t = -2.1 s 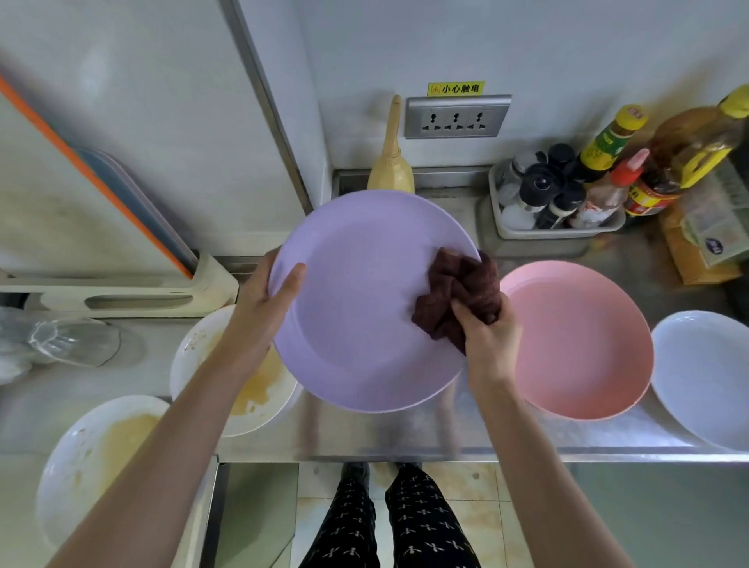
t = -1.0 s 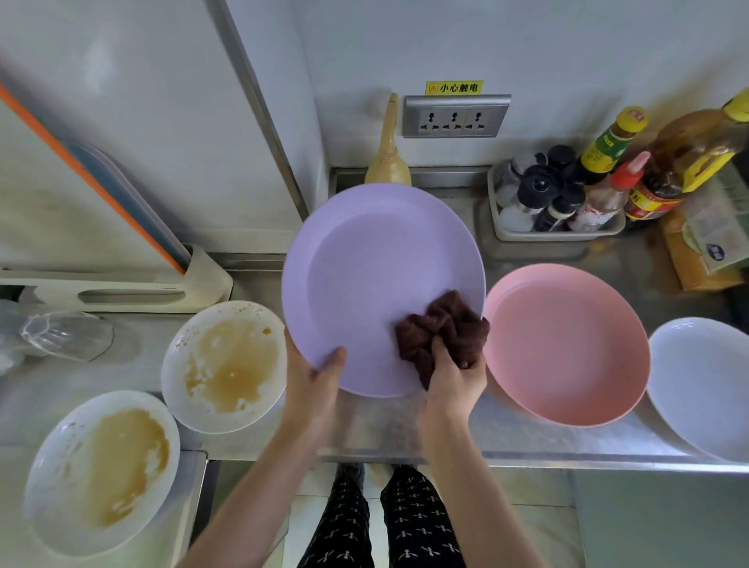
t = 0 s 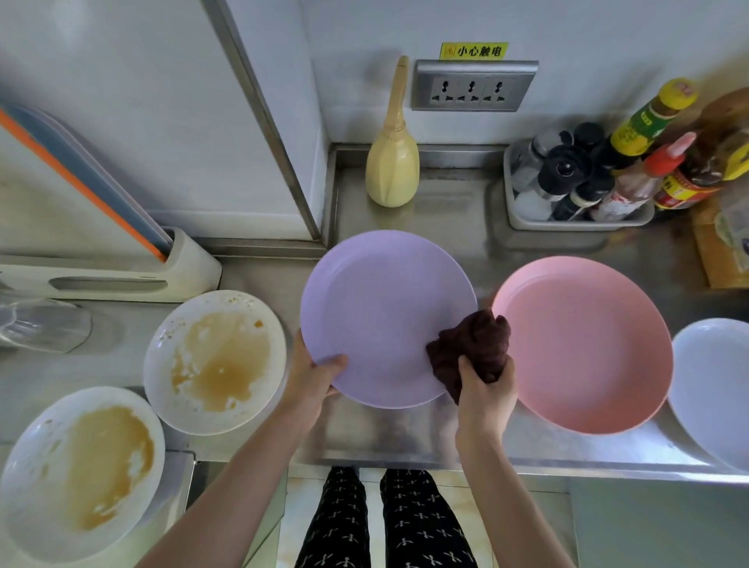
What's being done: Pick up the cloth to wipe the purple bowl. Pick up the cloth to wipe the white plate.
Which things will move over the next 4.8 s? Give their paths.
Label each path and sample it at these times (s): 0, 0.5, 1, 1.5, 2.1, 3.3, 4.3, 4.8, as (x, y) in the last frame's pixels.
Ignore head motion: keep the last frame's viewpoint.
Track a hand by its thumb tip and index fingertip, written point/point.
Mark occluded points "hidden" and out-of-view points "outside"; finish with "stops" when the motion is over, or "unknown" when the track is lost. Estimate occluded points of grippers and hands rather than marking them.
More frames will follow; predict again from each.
purple bowl: (389, 319) (395, 310) (406, 308) stops
dark brown cloth: (470, 349) (467, 344) (437, 358) (239, 361) (170, 435) (244, 396) (181, 413) (202, 381)
white plate: (215, 362) (215, 362) (215, 362) (215, 362) (215, 362) (215, 356) (178, 350) (99, 368)
left hand: (351, 360)/(334, 313) (348, 343)/(320, 320) (286, 402)/(284, 399) (187, 436)/(187, 441) (142, 430)/(175, 419) (184, 424)/(180, 415) (100, 405)/(88, 363) outside/(40, 348)
right hand: (462, 359)/(473, 353) (464, 354)/(473, 347) (428, 363)/(445, 347) (237, 388)/(242, 349) (182, 452)/(163, 428) (257, 468)/(235, 401) (193, 409)/(179, 413) (251, 399)/(198, 377)

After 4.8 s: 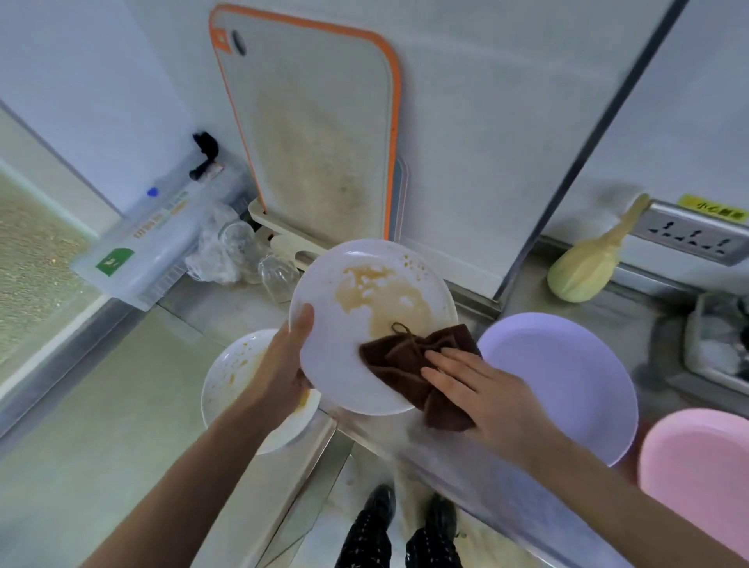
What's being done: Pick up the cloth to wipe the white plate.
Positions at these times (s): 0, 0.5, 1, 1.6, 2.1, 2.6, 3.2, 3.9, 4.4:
dark brown cloth: (421, 369) (387, 329) (449, 330) (404, 391) (391, 382) (510, 394) (520, 362) (522, 366) (501, 326)
white plate: (373, 327) (426, 372) (397, 342) (389, 335) (409, 321) (412, 343) (430, 370) (437, 366) (417, 347)
left hand: (312, 299)/(344, 298) (356, 321)/(383, 319) (332, 332)/(366, 322) (322, 304)/(359, 305) (343, 300)/(380, 310) (344, 314)/(375, 311) (394, 358)/(406, 333) (391, 367)/(378, 299) (381, 343)/(331, 282)
right hand: (452, 400)/(421, 365) (352, 375)/(365, 308) (424, 363)/(445, 341) (396, 444)/(393, 400) (376, 422)/(375, 378) (514, 366)/(501, 353) (493, 358)/(524, 311) (500, 358)/(520, 322) (480, 321)/(493, 287)

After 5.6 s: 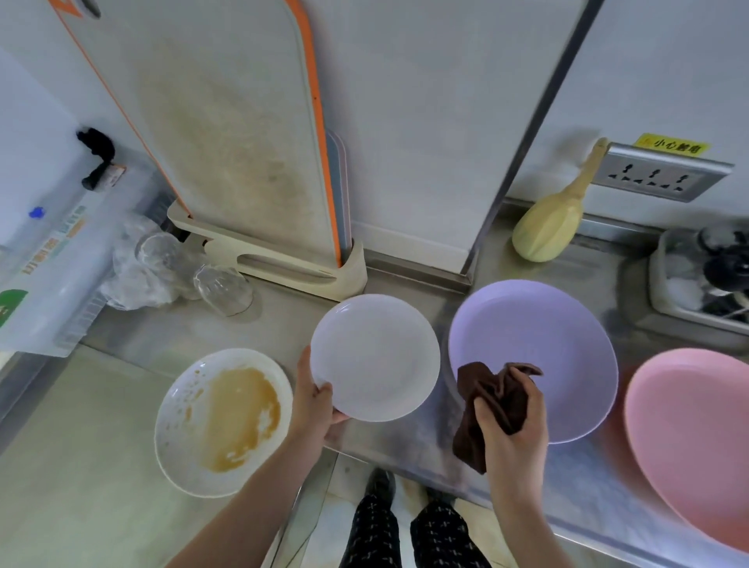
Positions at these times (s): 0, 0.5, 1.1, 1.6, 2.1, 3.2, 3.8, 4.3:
dark brown cloth: (493, 406) (479, 413) (338, 454) (280, 453) (211, 450) (259, 370) (191, 518) (238, 472)
white plate: (224, 422) (224, 422) (224, 422) (224, 419) (232, 434) (229, 464) (218, 454) (229, 457)
left hand: (337, 385)/(322, 343) (339, 382)/(326, 355) (214, 488)/(167, 466) (225, 484)/(175, 451) (185, 494)/(156, 435) (127, 463)/(129, 430) (108, 455)/(118, 425) (132, 440)/(143, 408)
right hand: (479, 401)/(505, 365) (464, 406)/(489, 371) (322, 437)/(334, 391) (257, 480)/(276, 414) (199, 487)/(215, 412) (270, 406)/(255, 367) (217, 554)/(185, 530) (237, 518)/(237, 476)

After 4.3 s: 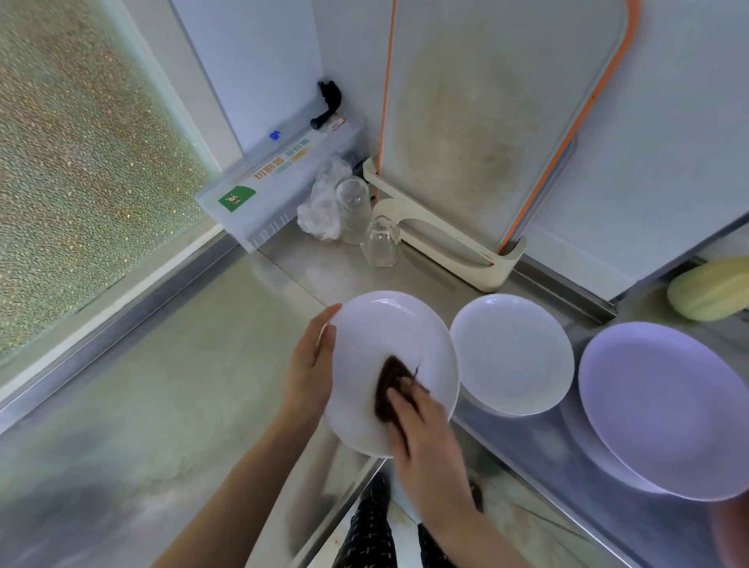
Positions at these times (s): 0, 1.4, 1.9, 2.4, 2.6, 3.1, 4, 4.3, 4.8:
dark brown cloth: (396, 386) (383, 286) (431, 346) (435, 330) (430, 341) (458, 331) (472, 385) (485, 360) (486, 352)
white plate: (389, 372) (392, 369) (379, 327) (383, 326) (376, 315) (403, 346) (431, 350) (435, 398) (429, 352)
left hand: (331, 326)/(342, 306) (325, 322)/(336, 299) (307, 307)/(313, 280) (312, 305)/(317, 278) (306, 308)/(307, 281) (342, 294)/(335, 284) (367, 314)/(393, 327) (420, 310)/(427, 307) (378, 293)/(377, 331)
right hand: (392, 421)/(389, 391) (398, 318)/(389, 282) (433, 337)/(456, 315) (429, 296)/(447, 271) (446, 308)/(451, 309) (453, 310)/(463, 282) (486, 368)/(510, 355) (474, 345)/(474, 315) (493, 333)/(514, 312)

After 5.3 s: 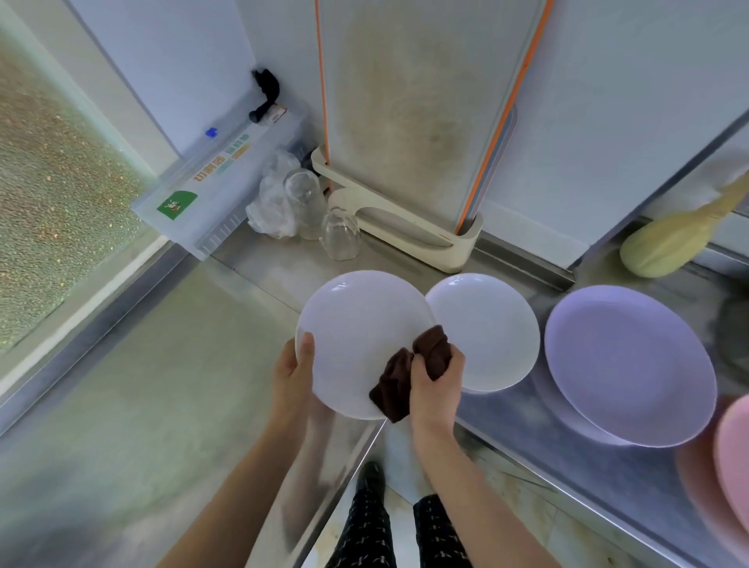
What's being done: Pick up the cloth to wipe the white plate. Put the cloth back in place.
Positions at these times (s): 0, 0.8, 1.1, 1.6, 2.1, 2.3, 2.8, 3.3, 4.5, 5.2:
dark brown cloth: (408, 372) (387, 356) (411, 369) (453, 388) (654, 532) outside outside hidden hidden outside
white plate: (367, 344) (343, 353) (345, 348) (341, 355) (341, 355) (341, 355) hidden hidden hidden hidden
left hand: (312, 333)/(322, 334) (299, 357)/(301, 348) (301, 356)/(303, 349) (335, 342)/(324, 326) (702, 498)/(678, 499) outside outside unknown
right hand: (416, 357)/(435, 337) (394, 341)/(415, 328) (426, 356)/(447, 344) (475, 365)/(489, 352) (631, 502)/(674, 453) outside outside unknown

